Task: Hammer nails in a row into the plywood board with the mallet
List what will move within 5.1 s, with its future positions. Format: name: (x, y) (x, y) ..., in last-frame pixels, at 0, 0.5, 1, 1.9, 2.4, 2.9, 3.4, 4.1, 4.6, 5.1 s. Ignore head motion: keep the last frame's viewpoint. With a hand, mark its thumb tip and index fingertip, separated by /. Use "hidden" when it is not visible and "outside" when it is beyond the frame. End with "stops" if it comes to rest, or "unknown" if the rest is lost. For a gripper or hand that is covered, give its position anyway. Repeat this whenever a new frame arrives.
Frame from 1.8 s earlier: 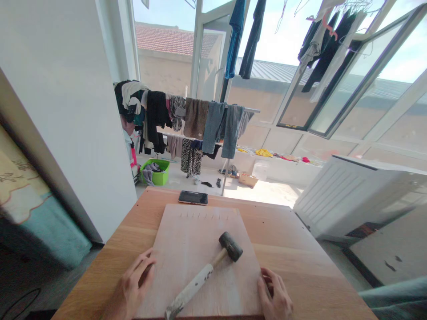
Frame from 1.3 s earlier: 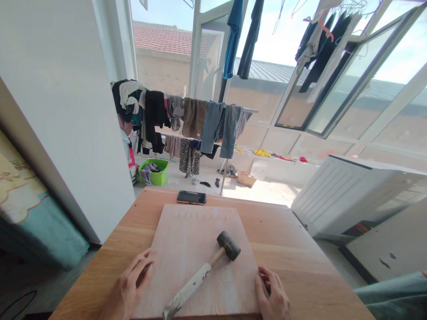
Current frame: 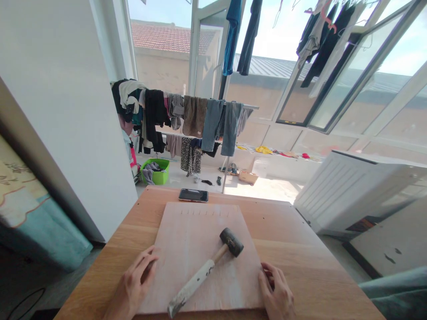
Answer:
left hand: (154, 263)/(157, 260) (157, 254)/(160, 249) (193, 204)/(194, 198) (183, 212)/(192, 208) (178, 212)/(188, 209) (181, 210)/(182, 212) (181, 209)/(182, 211) (187, 208)/(187, 211) stops
right hand: (262, 269)/(262, 266) (262, 256)/(265, 253) (225, 200)/(225, 192) (223, 205)/(217, 201) (226, 210)/(222, 200) (232, 214)/(227, 201) (232, 214)/(225, 203) (225, 210)/(219, 200) stops

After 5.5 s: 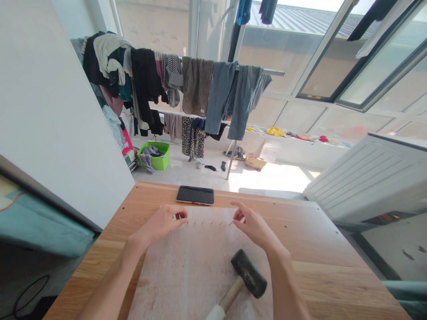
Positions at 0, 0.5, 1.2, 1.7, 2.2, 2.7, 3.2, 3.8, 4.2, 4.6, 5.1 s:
left hand: (187, 220)/(186, 223) (188, 219)/(186, 222) (188, 221)/(187, 224) (187, 221)/(188, 224) (190, 221)/(190, 225) (191, 222)/(192, 225) (192, 222)/(193, 225) (190, 223)/(191, 227) (194, 223)/(196, 224) (198, 220)/(199, 225) (203, 223)/(205, 227)
right hand: (237, 221)/(228, 206) (237, 222)/(227, 207) (237, 223)/(227, 207) (237, 224)/(225, 208) (234, 223)/(223, 209) (230, 224)/(218, 210) (229, 225)/(216, 211) (227, 223)/(215, 210) (226, 223)/(214, 211) (219, 222)/(208, 211) (214, 221)/(208, 224)

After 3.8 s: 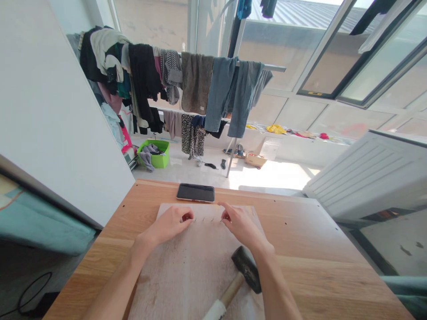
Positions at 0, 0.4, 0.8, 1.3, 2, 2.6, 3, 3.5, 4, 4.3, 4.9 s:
bunch of steel nails: hidden hidden hidden (206, 217) (208, 220) (200, 236) (199, 237) (197, 242) (194, 253) stops
left hand: (191, 221)/(192, 224) (195, 220)/(197, 222) (199, 218)/(200, 223) (203, 220)/(205, 224) (206, 222)/(208, 227) (195, 242)/(197, 247) (194, 243)/(197, 246) (192, 241)/(196, 244) (192, 241)/(196, 241) (191, 235)/(194, 235) (166, 281)/(171, 272)
right hand: (228, 221)/(215, 207) (227, 220)/(215, 208) (220, 219)/(209, 208) (215, 218)/(209, 221) (212, 221)/(207, 224) (207, 241)/(204, 238) (204, 240)/(202, 238) (200, 241)/(199, 239) (201, 241)/(197, 234) (203, 236)/(199, 227) (248, 224)/(246, 215)

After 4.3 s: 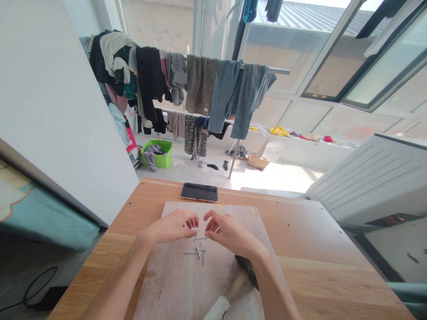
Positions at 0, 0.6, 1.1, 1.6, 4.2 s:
rubber mallet with white handle: (234, 288) (234, 288) (234, 288) (234, 288) (258, 288)
plywood board: (210, 263) (210, 263) (209, 271) (161, 263) (217, 276)
left hand: (196, 233)/(198, 233) (172, 275)/(177, 267) outside/(144, 292) (78, 300)/(84, 278) (190, 262)/(191, 266)
right hand: (208, 233)/(203, 225) (252, 223)/(250, 214) (276, 301)/(278, 281) (227, 304)/(229, 279) (261, 300)/(257, 293)

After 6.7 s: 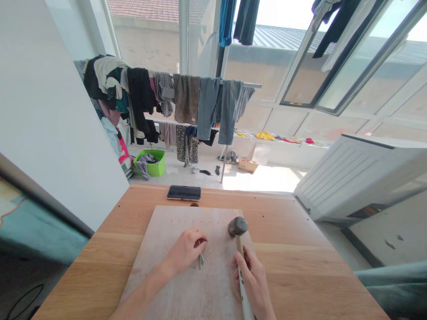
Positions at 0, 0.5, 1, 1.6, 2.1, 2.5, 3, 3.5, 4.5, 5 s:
rubber mallet with white handle: (241, 257) (246, 253) (249, 248) (245, 245) (241, 244) (240, 245) (240, 245) (241, 246) stops
steel nail: (204, 241) (225, 217) (228, 224) stops
left hand: (204, 243)/(208, 246) (228, 220)/(230, 220) (227, 225)/(230, 225) (228, 225)/(231, 226) (228, 225)/(231, 225) (228, 224)/(231, 225) (228, 225)/(231, 225) (227, 224)/(230, 222) (213, 228)/(214, 229) (213, 225)/(217, 225)
right hand: (235, 249)/(234, 257) (240, 248)/(238, 256) (243, 242)/(242, 243) (243, 240)/(241, 236) (238, 241)/(235, 235) (236, 242)/(233, 240) (237, 243)/(234, 240) (237, 242)/(234, 238) (239, 243)/(238, 238) (237, 242)/(237, 245)

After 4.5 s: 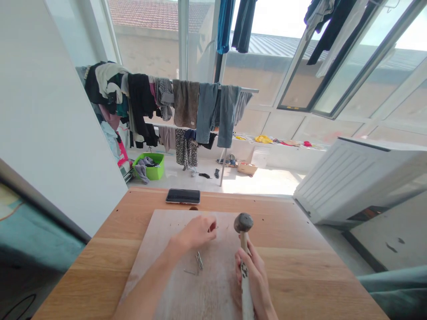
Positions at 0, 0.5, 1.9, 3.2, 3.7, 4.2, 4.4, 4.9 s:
rubber mallet with white handle: (244, 253) (243, 252) (230, 248) (231, 252) (238, 280) stops
left hand: (212, 233)/(213, 233) (212, 230)/(216, 229) (216, 228)/(219, 228) (216, 227)/(219, 229) (217, 231)/(217, 223) unknown
right hand: (239, 247)/(237, 242) (236, 247)/(236, 249) (226, 244)/(222, 238) (229, 252)/(223, 243) (236, 286)/(232, 276) stops

